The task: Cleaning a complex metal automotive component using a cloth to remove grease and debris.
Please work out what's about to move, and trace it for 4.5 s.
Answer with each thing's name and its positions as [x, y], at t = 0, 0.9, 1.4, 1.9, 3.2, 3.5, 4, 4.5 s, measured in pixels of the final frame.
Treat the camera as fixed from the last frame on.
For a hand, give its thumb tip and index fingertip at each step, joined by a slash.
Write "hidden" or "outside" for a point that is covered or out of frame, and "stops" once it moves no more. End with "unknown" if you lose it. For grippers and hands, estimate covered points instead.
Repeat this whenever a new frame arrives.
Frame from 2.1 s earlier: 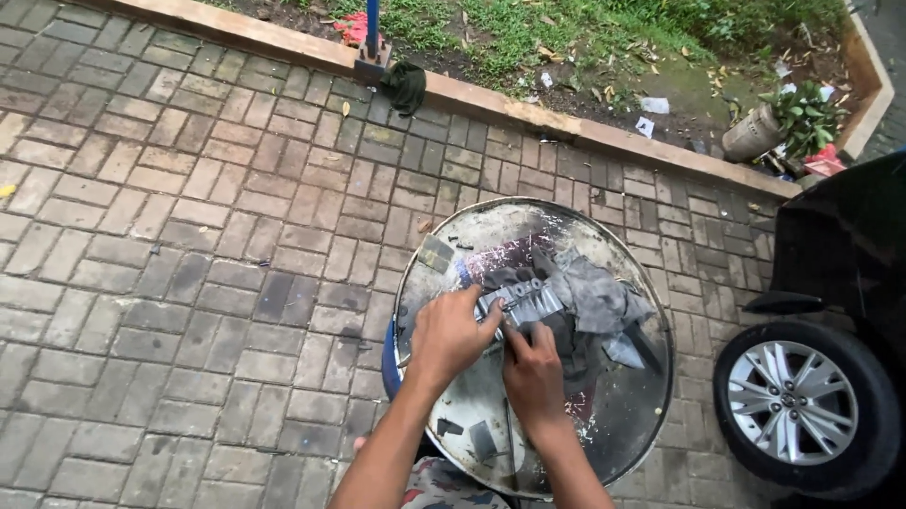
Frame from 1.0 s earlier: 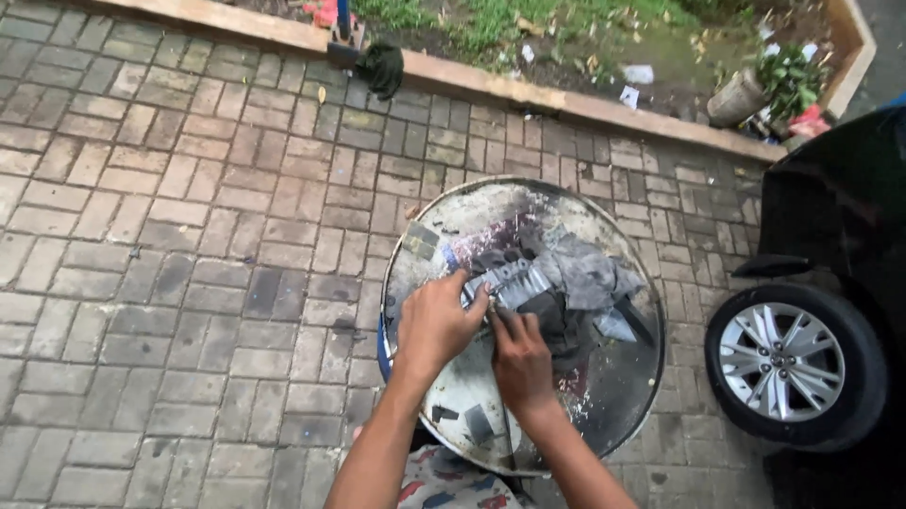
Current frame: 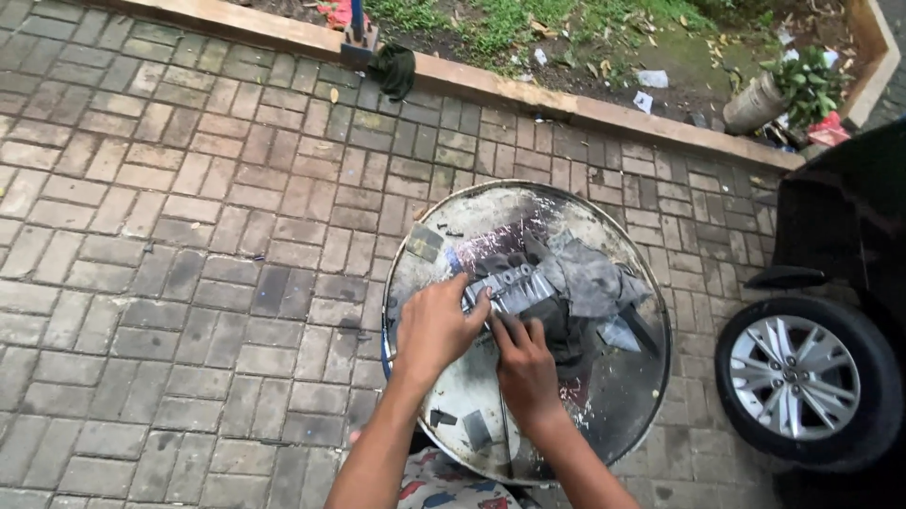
small folded piece of sandpaper: [497, 315] [505, 313] [523, 311] [524, 307] [526, 309] [521, 315] [520, 306] [536, 299]
right hand: [514, 344]/[493, 318] [528, 344]/[512, 308] [535, 337]/[524, 307] [528, 335]/[516, 303] [537, 336]/[522, 307] [531, 333]/[520, 312] [532, 323]/[518, 299] [525, 298]/[527, 289]

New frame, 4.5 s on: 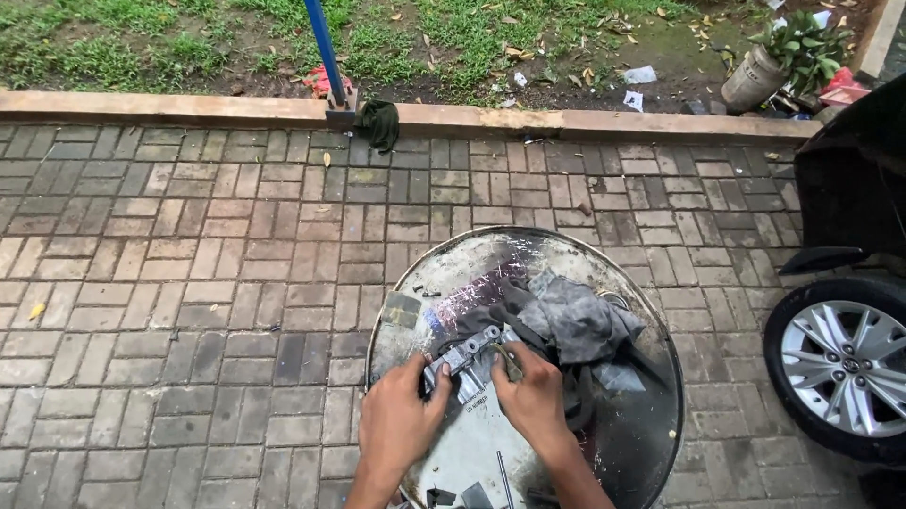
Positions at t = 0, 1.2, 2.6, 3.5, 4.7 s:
small folded piece of sandpaper: [510, 362] [506, 354] [516, 349] [513, 353] [528, 384]
right hand: [497, 363]/[499, 353] [493, 361]/[496, 361] [494, 354]/[498, 352] [494, 357]/[494, 360] [518, 380]/[511, 379]

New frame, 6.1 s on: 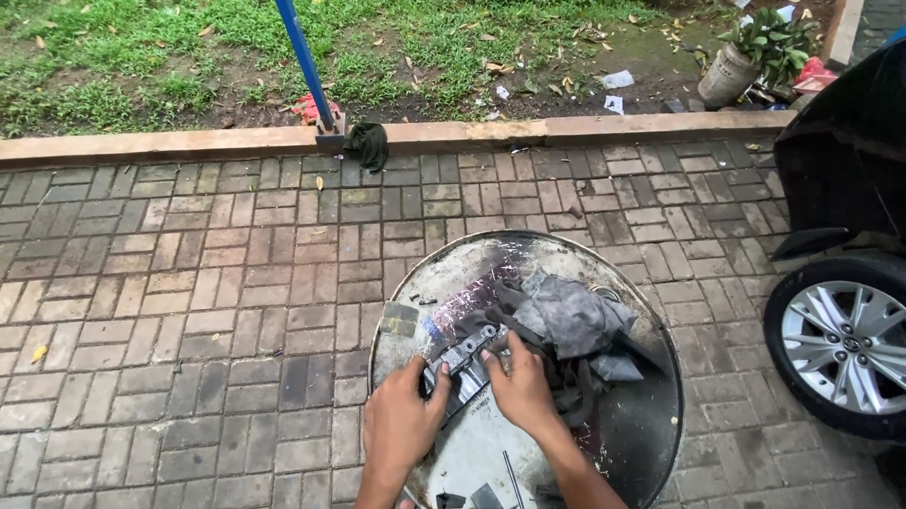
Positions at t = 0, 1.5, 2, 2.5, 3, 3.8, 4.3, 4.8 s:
small folded piece of sandpaper: [498, 349] [492, 378] [494, 356] [511, 358] [509, 359] [538, 355] [538, 356] [530, 351]
right hand: [485, 350]/[490, 356] [476, 381]/[483, 383] [480, 361]/[488, 367] [500, 358]/[502, 367] [494, 362]/[494, 370] [524, 355]/[526, 355] [522, 355]/[524, 349] [518, 352]/[522, 348]

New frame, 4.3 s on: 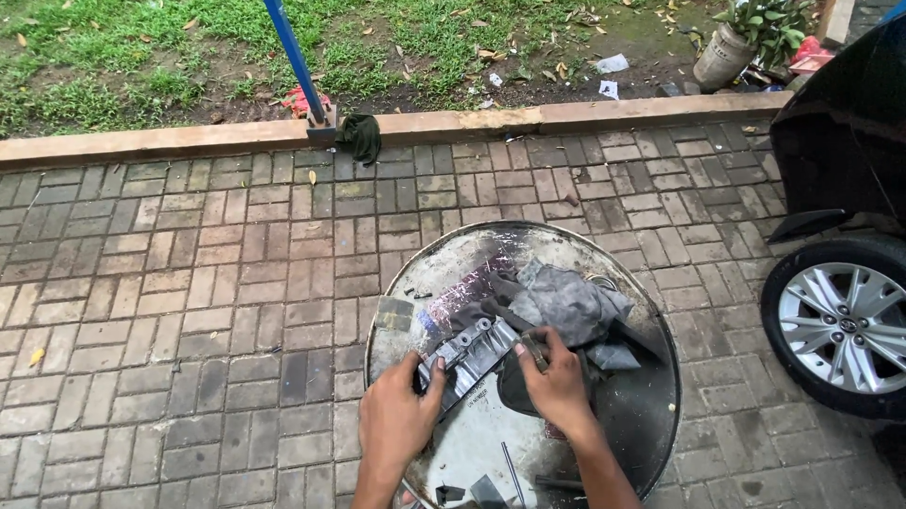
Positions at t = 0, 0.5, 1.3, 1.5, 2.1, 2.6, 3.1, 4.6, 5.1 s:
small folded piece of sandpaper: [534, 348] [526, 344] [522, 345] [522, 344] [518, 345] [508, 334] [509, 337] [517, 342] [519, 344]
right hand: [518, 347]/[520, 342] [514, 345]/[518, 341] [511, 345]/[515, 341] [511, 346]/[515, 341] [507, 346]/[514, 344] [502, 338]/[503, 340] [505, 342]/[504, 339] stops

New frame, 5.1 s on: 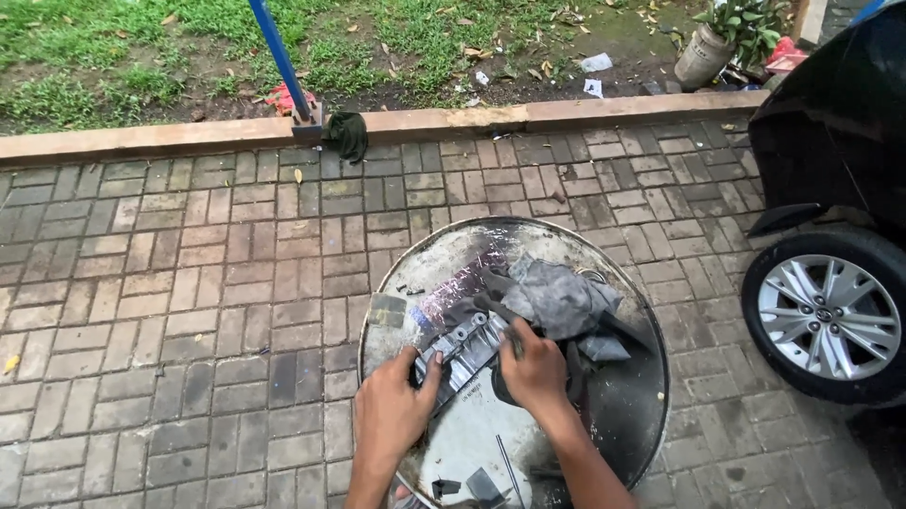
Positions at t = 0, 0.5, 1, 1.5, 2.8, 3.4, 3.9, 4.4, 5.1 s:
ribbed silver metal engine component: [459, 352] [457, 356] [460, 348] [454, 352] [455, 352] [457, 349] [460, 357] [466, 354] [497, 330]
small folded piece of sandpaper: [512, 338] [506, 335] [510, 342] [503, 326] [495, 332] [505, 335] [527, 339] [528, 343] [535, 315]
left hand: [437, 358]/[415, 347] [436, 358]/[413, 345] [437, 358]/[418, 359] [436, 357]/[419, 359] [437, 357]/[416, 350] [436, 356]/[419, 347] [469, 405]/[414, 360] [452, 402]/[420, 338] [479, 358]/[468, 301]
right hand: [503, 336]/[501, 343] [499, 332]/[497, 338] [504, 342]/[500, 340] [497, 329]/[494, 325] [490, 338]/[494, 339] [497, 341]/[503, 341] [513, 340]/[517, 341] [516, 346]/[518, 330] [529, 317]/[529, 308]

